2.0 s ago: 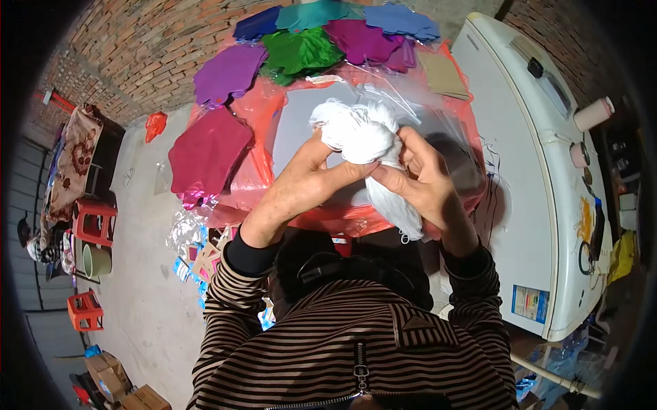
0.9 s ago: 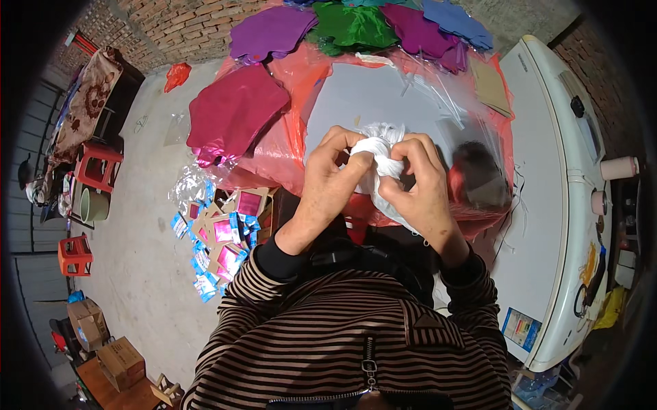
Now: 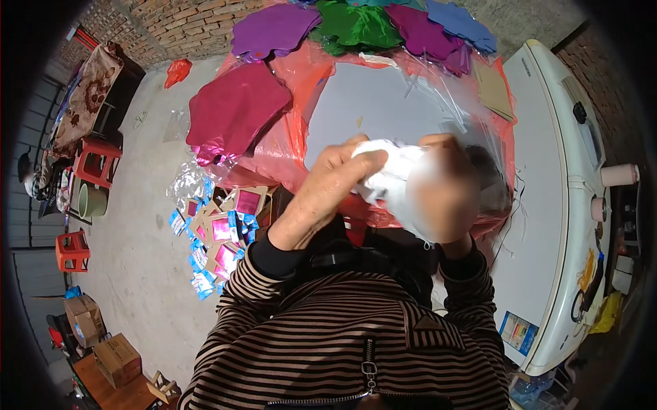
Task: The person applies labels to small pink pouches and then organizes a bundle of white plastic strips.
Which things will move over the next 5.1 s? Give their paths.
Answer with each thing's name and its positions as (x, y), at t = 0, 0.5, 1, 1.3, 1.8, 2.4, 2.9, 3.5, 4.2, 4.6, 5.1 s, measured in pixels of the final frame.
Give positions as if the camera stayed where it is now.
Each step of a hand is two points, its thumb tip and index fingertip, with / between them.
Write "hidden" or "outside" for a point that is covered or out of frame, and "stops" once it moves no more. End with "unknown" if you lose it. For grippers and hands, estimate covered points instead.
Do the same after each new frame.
hank of white string: (393, 174) (384, 166) (373, 166) (342, 169) (299, 198) (284, 203) (281, 199) (271, 215) (310, 201) (288, 198) (296, 208)
left hand: (379, 154)/(385, 165) (351, 131)/(355, 154) (316, 176)/(340, 184) (290, 197)/(313, 197) (240, 227)/(258, 230) (212, 226)/(221, 232) (191, 227)/(206, 240) (186, 195)/(175, 207) (205, 203)/(193, 191) (165, 181)/(172, 164) (164, 168)/(164, 159)
right hand: (411, 162)/(416, 153) (431, 141)/(434, 130) (431, 133)/(415, 123) (380, 121)/(370, 116) (316, 131)/(309, 126) (326, 134)/(319, 134) (329, 127)/(318, 114) (344, 227)/(330, 196) (455, 230)/(449, 212) (422, 223)/(421, 224) (432, 206)/(436, 216)

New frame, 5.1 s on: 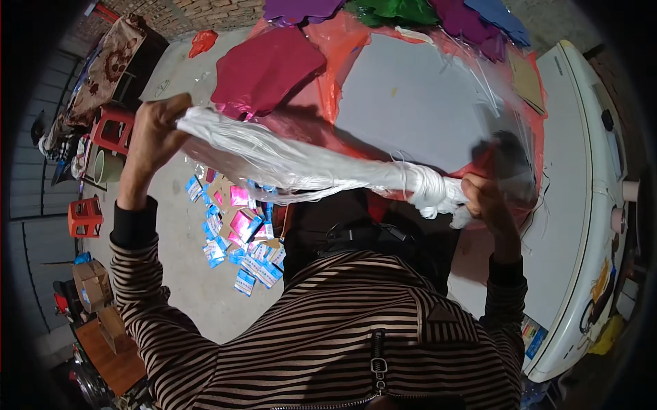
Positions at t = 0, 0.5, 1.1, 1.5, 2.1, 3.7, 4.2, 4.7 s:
hank of white string: (323, 169) (328, 147) (349, 138) (357, 154) (390, 118) (376, 137) (276, 169) (271, 179)
left hand: (186, 121)/(186, 111) (163, 113)/(157, 104) (137, 55)/(100, 47) (94, 67)/(87, 42) (122, 86)/(117, 69) (232, 143)/(238, 131) (121, 164)/(130, 151) (130, 158)/(142, 161)
right hand: (461, 186)/(464, 197) (461, 193)/(458, 180) (508, 186)/(503, 166) (484, 209)/(478, 181) (580, 211)/(563, 197) (624, 161)/(610, 146) (507, 195)/(504, 188) (456, 217)/(459, 202)

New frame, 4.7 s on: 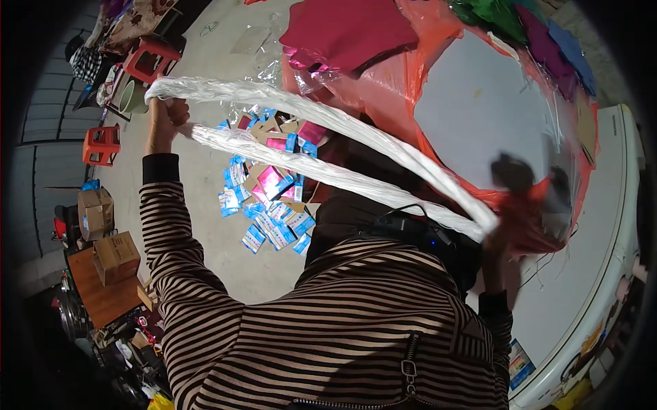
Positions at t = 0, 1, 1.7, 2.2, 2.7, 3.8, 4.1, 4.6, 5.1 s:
hank of white string: (323, 143) (393, 187) (396, 190) (367, 183) (373, 171) (377, 169) (378, 169) (374, 168) (363, 174)
left hand: (165, 89)/(179, 94) (308, 138)/(307, 135) (326, 189)/(320, 192) (322, 194)/(319, 205) (330, 189)/(328, 190) (340, 140)/(337, 133) (344, 132)/(340, 127) (306, 145)/(306, 146) (212, 133)/(211, 138)
right hand: (486, 231)/(493, 217) (496, 260)/(499, 254) (350, 364)/(337, 330) (398, 181)/(396, 164) (408, 132)/(410, 139) (399, 153)/(398, 148) (400, 156)/(399, 151) (401, 150)/(398, 144) (402, 153)/(398, 143)

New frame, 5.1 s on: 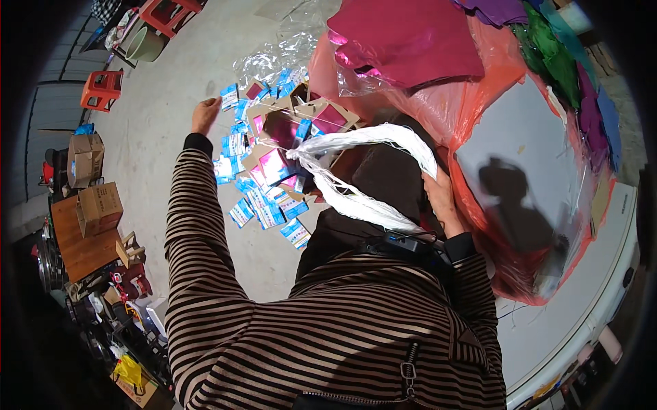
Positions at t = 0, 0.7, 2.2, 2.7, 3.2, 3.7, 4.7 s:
hank of white string: (376, 179) (388, 178) (394, 198) (381, 192) (366, 191) (387, 215) (468, 258)
left hand: (220, 97)/(219, 101) (200, 72)/(207, 75) (430, 133)/(436, 129) (277, 64)/(288, 63) (38, 153)/(40, 144) (271, 62)/(288, 58) (557, 174)/(544, 168)
right hand: (422, 171)/(420, 159) (414, 188)/(431, 149) (424, 137)/(418, 134) (364, 136)/(360, 144) (329, 156)/(331, 162) (308, 80)/(303, 90) (562, 234)/(574, 203)

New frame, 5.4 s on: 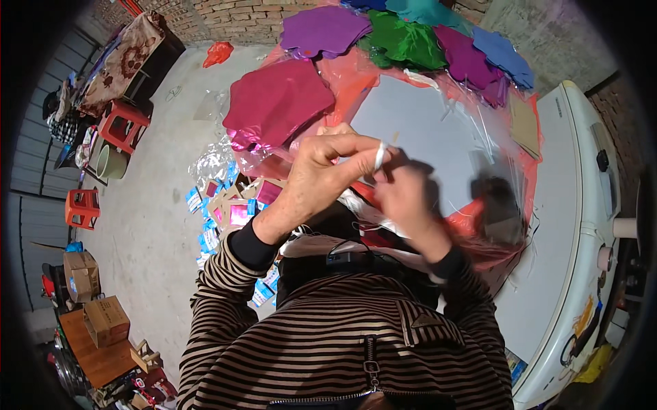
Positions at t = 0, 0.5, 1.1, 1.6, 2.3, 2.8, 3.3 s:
hank of white string: (361, 231) (370, 229) (371, 222) (373, 216) (362, 224) (363, 222) (346, 218)
left hand: (383, 163)/(389, 158) (381, 169)/(387, 160) (378, 173)/(385, 166) (378, 168)/(383, 161) (370, 181)/(378, 177) (368, 178)/(377, 179) (359, 169)/(371, 171)
right hand: (384, 167)/(382, 162) (389, 181)/(390, 180) (369, 200)/(371, 203) (358, 213)/(354, 210) (370, 200)/(368, 202) (385, 171)/(383, 180) (364, 203)/(363, 209)

